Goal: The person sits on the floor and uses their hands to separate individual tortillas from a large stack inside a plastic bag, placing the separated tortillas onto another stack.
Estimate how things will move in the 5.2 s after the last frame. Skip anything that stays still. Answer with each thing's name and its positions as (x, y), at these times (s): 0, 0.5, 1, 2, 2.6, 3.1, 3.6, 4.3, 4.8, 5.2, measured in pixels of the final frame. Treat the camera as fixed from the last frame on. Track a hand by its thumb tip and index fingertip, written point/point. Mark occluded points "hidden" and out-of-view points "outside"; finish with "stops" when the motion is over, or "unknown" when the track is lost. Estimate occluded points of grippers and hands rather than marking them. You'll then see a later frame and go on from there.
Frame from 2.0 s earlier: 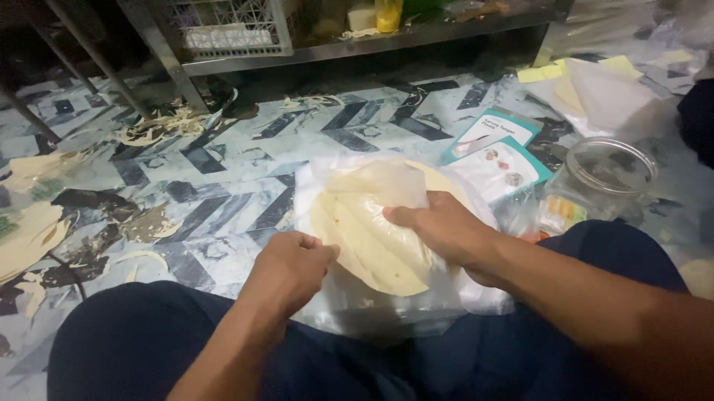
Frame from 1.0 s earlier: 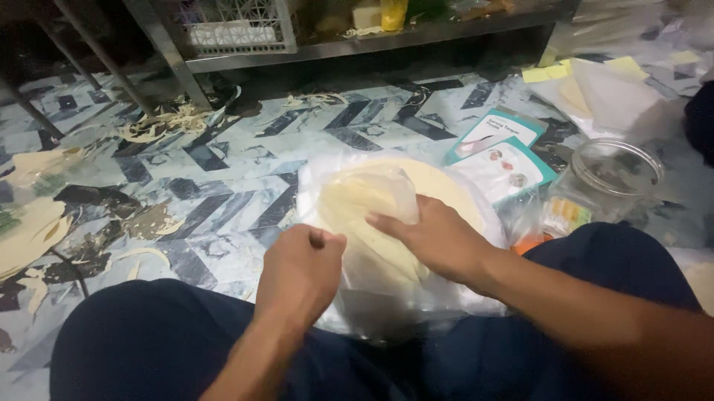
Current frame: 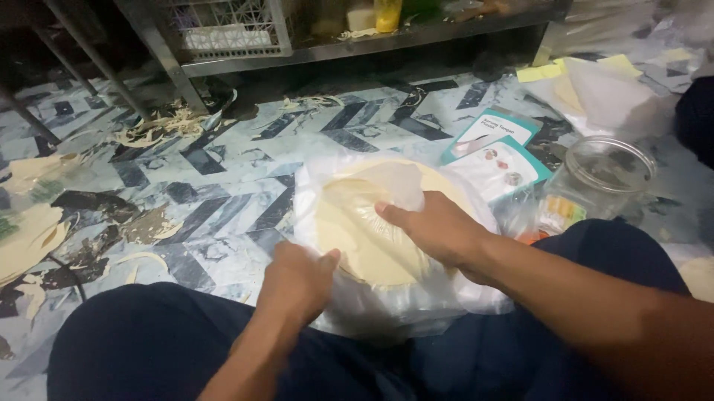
left hand: (330, 258)/(311, 268) (333, 241)/(329, 247) (339, 211)/(335, 211) (335, 215)/(356, 224) (326, 250)/(320, 257) (335, 229)/(328, 223) (333, 247)/(326, 258) (334, 245)/(318, 242) (338, 253)/(324, 260) (340, 210)/(352, 210)
right hand: (385, 210)/(392, 221) (372, 210)/(391, 213) (348, 249)/(387, 225) (341, 257)/(391, 234) (370, 205)/(389, 214) (365, 215)/(394, 212) (365, 207)/(390, 211) (366, 228)/(392, 213) (372, 221)/(383, 219) (367, 243)/(391, 220)

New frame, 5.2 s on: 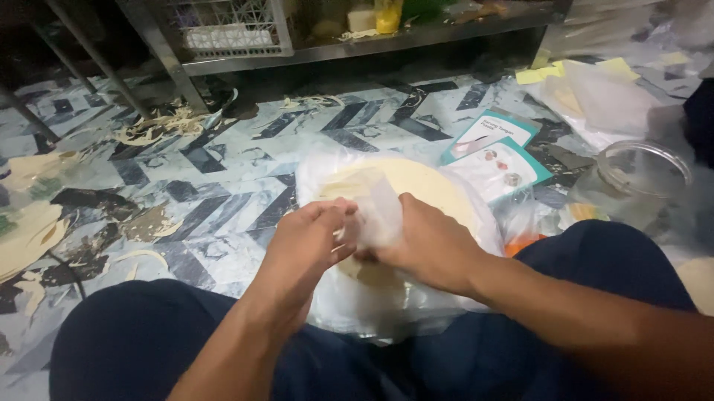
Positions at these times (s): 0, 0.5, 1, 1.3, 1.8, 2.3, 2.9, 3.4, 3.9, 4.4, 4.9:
left hand: (346, 209)/(357, 210) (336, 261)/(323, 271) (347, 232)/(351, 229) (344, 257)/(317, 260) (334, 249)/(324, 262) (341, 230)/(343, 232) (335, 261)/(323, 261) (344, 243)/(340, 250) (346, 216)/(343, 205) (338, 270)/(329, 276) (342, 248)/(338, 251)
right hand: (372, 243)/(396, 220) (381, 222)/(391, 214) (348, 255)/(389, 220) (374, 209)/(397, 209) (373, 206)/(392, 209) (348, 223)/(393, 217) (377, 218)/(390, 220) (371, 212)/(391, 208) (350, 239)/(397, 218) (375, 214)/(394, 216) (363, 213)/(390, 209)

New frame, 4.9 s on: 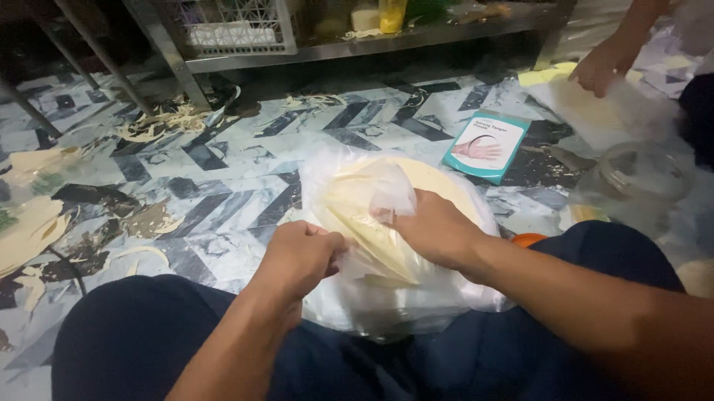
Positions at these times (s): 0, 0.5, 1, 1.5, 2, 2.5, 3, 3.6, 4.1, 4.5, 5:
left hand: (341, 247)/(338, 250) (338, 230)/(326, 233) (340, 257)/(326, 265) (346, 239)/(330, 243) (335, 234)/(339, 245) (340, 249)/(327, 260) (342, 249)/(337, 251) (325, 232)/(326, 219) (335, 253)/(328, 266) (342, 238)/(343, 245) (349, 272)/(322, 274)
right hand: (363, 212)/(390, 209) (365, 228)/(401, 213) (377, 217)/(391, 208) (384, 213)/(396, 207) (374, 218)/(398, 208) (379, 205)/(389, 212) (377, 207)/(395, 210) (359, 239)/(400, 214) (362, 213)/(386, 210) (358, 212)/(384, 215) (362, 240)/(396, 215)

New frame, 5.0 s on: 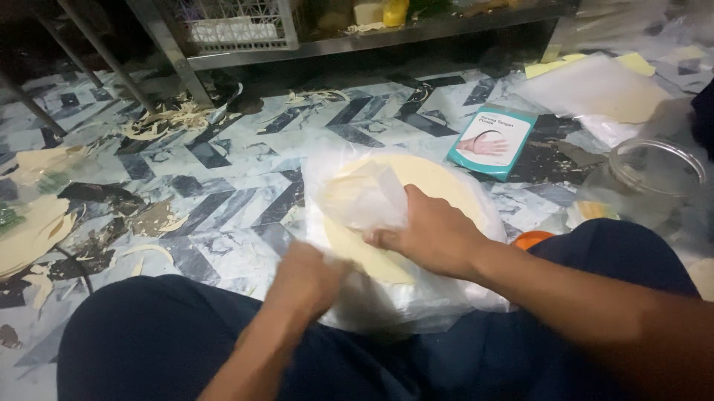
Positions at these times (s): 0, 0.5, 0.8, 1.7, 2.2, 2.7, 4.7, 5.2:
batch of tortillas with plastic separator sheets: (386, 205) (389, 209) (389, 207) (385, 207) (403, 220) (401, 204) hidden hidden
left hand: (356, 271)/(329, 272) (349, 256)/(338, 263) (347, 214)/(355, 239) (350, 232)/(351, 246) (301, 173)/(360, 198) (347, 210)/(345, 231) (398, 263)/(388, 252) (342, 272)/(320, 279)
right hand: (369, 238)/(403, 213) (373, 235)/(396, 213) (348, 261)/(398, 219) (371, 229)/(392, 212) (356, 292)/(358, 223) (406, 270)/(416, 245) unknown

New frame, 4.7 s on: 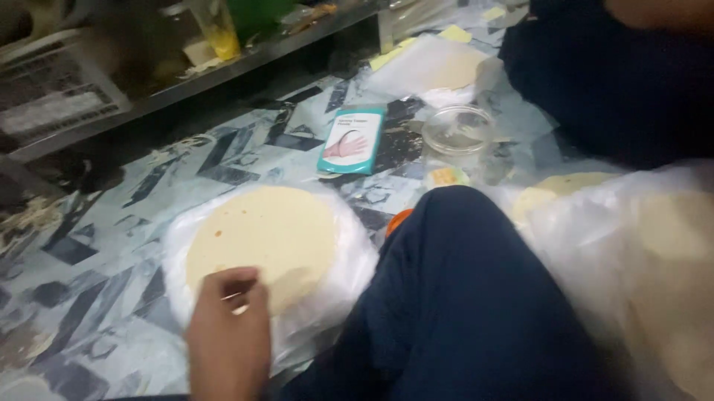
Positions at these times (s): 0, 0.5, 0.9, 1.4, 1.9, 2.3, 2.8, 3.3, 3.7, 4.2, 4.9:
left hand: (264, 292)/(255, 284) (229, 317)/(214, 330) (204, 306)/(202, 322) (200, 288)/(206, 290) (224, 298)/(222, 287) (190, 309)/(217, 294) (187, 274)/(219, 253) (212, 302)/(203, 307) (184, 264)/(189, 278) (234, 299)/(205, 301) (207, 261)/(214, 259)

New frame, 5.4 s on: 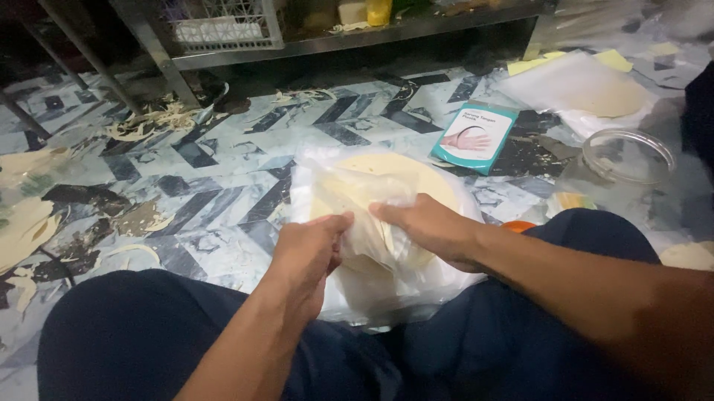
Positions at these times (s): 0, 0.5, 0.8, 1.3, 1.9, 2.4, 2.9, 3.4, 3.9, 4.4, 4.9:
left hand: (353, 217)/(335, 224) (340, 261)/(313, 257) (334, 247)/(316, 250) (351, 223)/(334, 227) (353, 229)/(339, 243) (355, 242)/(343, 243) (367, 236)/(344, 244) (344, 229)/(332, 236) (353, 223)/(348, 223) (336, 185)/(365, 197) (324, 256)/(314, 266)
right hand: (349, 205)/(376, 220) (353, 224)/(370, 216) (352, 219)/(372, 212) (338, 214)/(371, 214) (335, 225)/(374, 215) (346, 222)/(377, 217) (348, 228)/(381, 216) (368, 204)/(383, 205) (373, 198)/(383, 202) (347, 240)/(350, 235) (370, 216)/(381, 224)

